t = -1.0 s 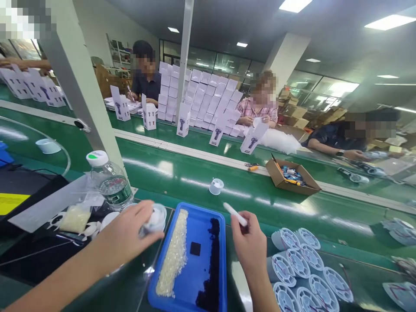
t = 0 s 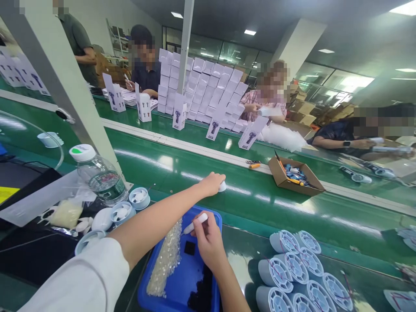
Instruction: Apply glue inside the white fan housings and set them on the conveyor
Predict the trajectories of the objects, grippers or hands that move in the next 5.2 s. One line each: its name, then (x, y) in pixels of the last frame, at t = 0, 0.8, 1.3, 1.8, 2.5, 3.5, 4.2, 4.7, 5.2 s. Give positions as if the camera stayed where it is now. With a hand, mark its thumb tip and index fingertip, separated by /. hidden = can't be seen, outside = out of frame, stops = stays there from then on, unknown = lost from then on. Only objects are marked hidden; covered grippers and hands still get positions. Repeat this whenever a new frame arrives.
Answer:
white glue pen: (196, 224) (199, 221) (221, 224) (211, 226) (241, 222) (214, 229) (211, 228) (215, 227) (237, 220)
white fan housing: (221, 185) (200, 163) (187, 162) (192, 167) (218, 188) (206, 179) (203, 177) (209, 184) (219, 188)
left hand: (218, 187)/(222, 186) (205, 156)/(201, 164) (195, 153)/(191, 160) (206, 154)/(202, 163) (223, 175)/(218, 181) (213, 167)/(206, 172) (210, 169)/(205, 173) (216, 174)/(211, 180) (225, 176)/(216, 185)
right hand: (196, 219)/(195, 222) (197, 224)/(196, 225) (220, 221)/(221, 221) (209, 224)/(209, 223) (246, 226)/(247, 221) (213, 225)/(212, 226) (207, 225)/(207, 229) (218, 227)/(216, 222) (238, 222)/(239, 220)

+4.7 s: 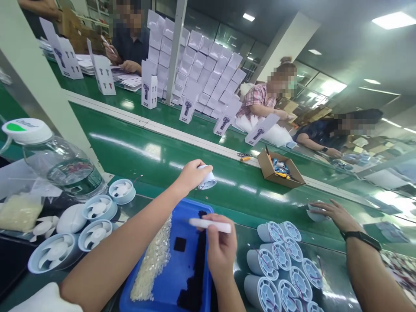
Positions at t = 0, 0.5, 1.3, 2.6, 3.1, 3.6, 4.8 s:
white glue pen: (210, 225) (233, 217) hidden (199, 228) (193, 228) (191, 230) (200, 225)
white fan housing: (207, 179) (219, 183) (237, 192) (186, 185) (197, 189) stops
white fan housing: (96, 236) (96, 236) (96, 236) (96, 236) (103, 234) hidden (197, 160)
left hand: (212, 167)/(206, 173) (222, 170)/(212, 178) (236, 183)/(226, 198) (190, 175)/(185, 164) (114, 237)/(105, 237) unknown
right hand: (213, 225)/(212, 219) (235, 219)/(236, 217) (212, 224)/(203, 226) (201, 223)/(199, 224) (192, 225)/(191, 228) (189, 227)/(188, 227) (195, 224)/(195, 225)

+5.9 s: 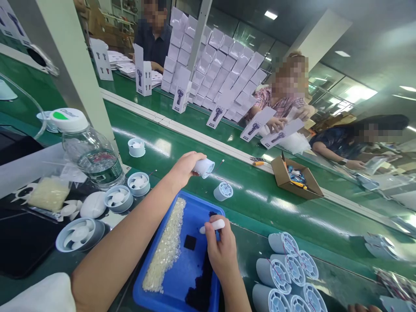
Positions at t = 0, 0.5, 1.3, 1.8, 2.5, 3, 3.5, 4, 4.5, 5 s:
white glue pen: (213, 226) (214, 226) (223, 230) (238, 213) (244, 216) (244, 218) (228, 215) (232, 228) (238, 224) (244, 221)
white fan housing: (205, 167) (206, 167) (212, 172) (234, 173) (240, 179) (245, 183) (280, 189) hidden hidden (267, 200)
left hand: (207, 156)/(200, 159) (210, 154)/(201, 159) (215, 164)/(206, 166) (231, 171)/(222, 173) (235, 173)/(228, 178) (237, 177)/(228, 182) (244, 170)/(227, 184) (257, 180)/(236, 196) (262, 182)/(240, 199) (267, 195)/(251, 195)
right hand: (210, 223)/(209, 224) (212, 223)/(211, 223) (226, 228)/(222, 220) (240, 216)/(240, 212) (244, 219)/(244, 215) (245, 220)/(244, 216) (225, 220)/(213, 217) (228, 234)/(216, 229) (226, 235)/(217, 227) (239, 225)/(229, 217)

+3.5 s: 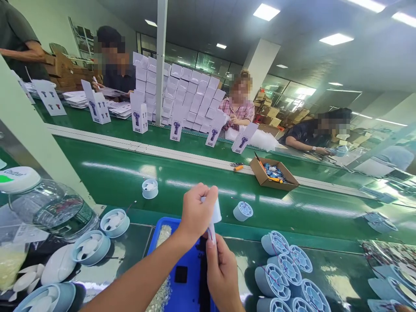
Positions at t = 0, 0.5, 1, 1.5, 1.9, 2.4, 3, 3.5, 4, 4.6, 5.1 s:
white glue pen: (212, 234) (217, 248) (221, 243) (226, 237) (218, 233) (205, 245) (190, 251) (191, 252) (213, 245) (212, 244) (204, 253)
white fan housing: (213, 210) hidden hidden (203, 224) (187, 216) (185, 204) (188, 211) stops
white fan housing: (150, 188) (150, 188) (150, 188) (150, 188) (150, 188) (150, 188) (174, 202) (168, 189) (168, 188) (168, 182) (168, 177)
left hand: (214, 186)/(201, 204) (221, 195)/(207, 215) (225, 197)/(210, 218) (236, 206)/(226, 208) (225, 196)/(217, 195) (199, 208)/(198, 192) (188, 203)/(191, 192) (185, 189)/(183, 177) (187, 179)/(180, 176) (182, 168)/(175, 172) (173, 162)/(174, 163)
right hand: (209, 241)/(199, 241) (213, 256)/(203, 254) (209, 259)/(202, 252) (221, 243)/(213, 237) (212, 243)/(210, 228) (202, 247)/(206, 246) (192, 250)/(188, 246) (192, 250)/(189, 249) (213, 240)/(210, 245) (210, 238)/(209, 244) (204, 250)/(201, 251)

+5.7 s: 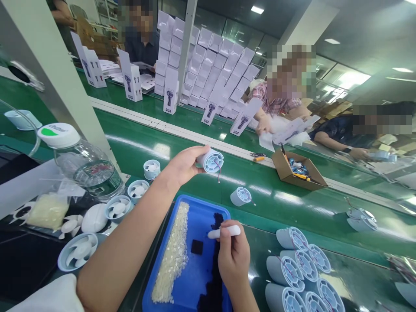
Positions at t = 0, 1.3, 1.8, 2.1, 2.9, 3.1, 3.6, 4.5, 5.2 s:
white glue pen: (224, 232) (221, 231) (241, 226) (248, 219) (238, 216) (237, 220) (247, 217) (209, 225) (233, 225)
white fan housing: (211, 160) (214, 167) (223, 179) (228, 181) (241, 183) (253, 197) (257, 193) (204, 186) (204, 186)
white fan housing: (151, 169) (151, 169) (151, 169) (151, 169) (151, 169) (151, 169) (151, 169) (188, 169) (225, 163)
left hand: (210, 144)/(209, 152) (218, 151)/(213, 159) (228, 166)/(220, 174) (234, 171)/(223, 177) (245, 177)/(234, 181) (255, 175)/(238, 191) (263, 188)/(247, 185) (193, 188)/(201, 178) (229, 173)/(224, 157)
right hand: (224, 228)/(220, 228) (220, 228)/(217, 229) (240, 231)/(242, 224) (248, 225)/(249, 216) (238, 220)/(232, 212) (235, 226)/(222, 219) (243, 225)/(235, 212) (210, 224)/(206, 220) (230, 218)/(229, 226)

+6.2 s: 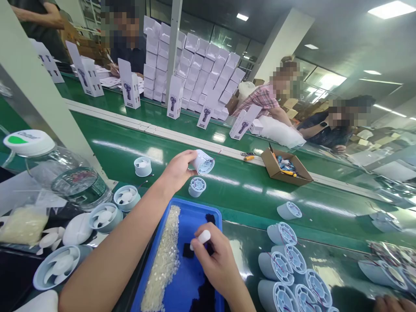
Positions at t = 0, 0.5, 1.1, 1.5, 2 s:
white glue pen: (201, 239) (239, 220) (238, 219) (240, 220) (222, 218)
white fan housing: (203, 162) (219, 181) (222, 185) (222, 186) (228, 187)
left hand: (198, 152)/(199, 157) (219, 171)/(215, 177) (221, 173)/(217, 180) (223, 174)/(217, 180) (228, 169)/(215, 180)
right hand: (199, 237)/(199, 242) (237, 224)/(240, 218) (238, 222)/(238, 214) (241, 222)/(239, 214) (219, 220)/(210, 218)

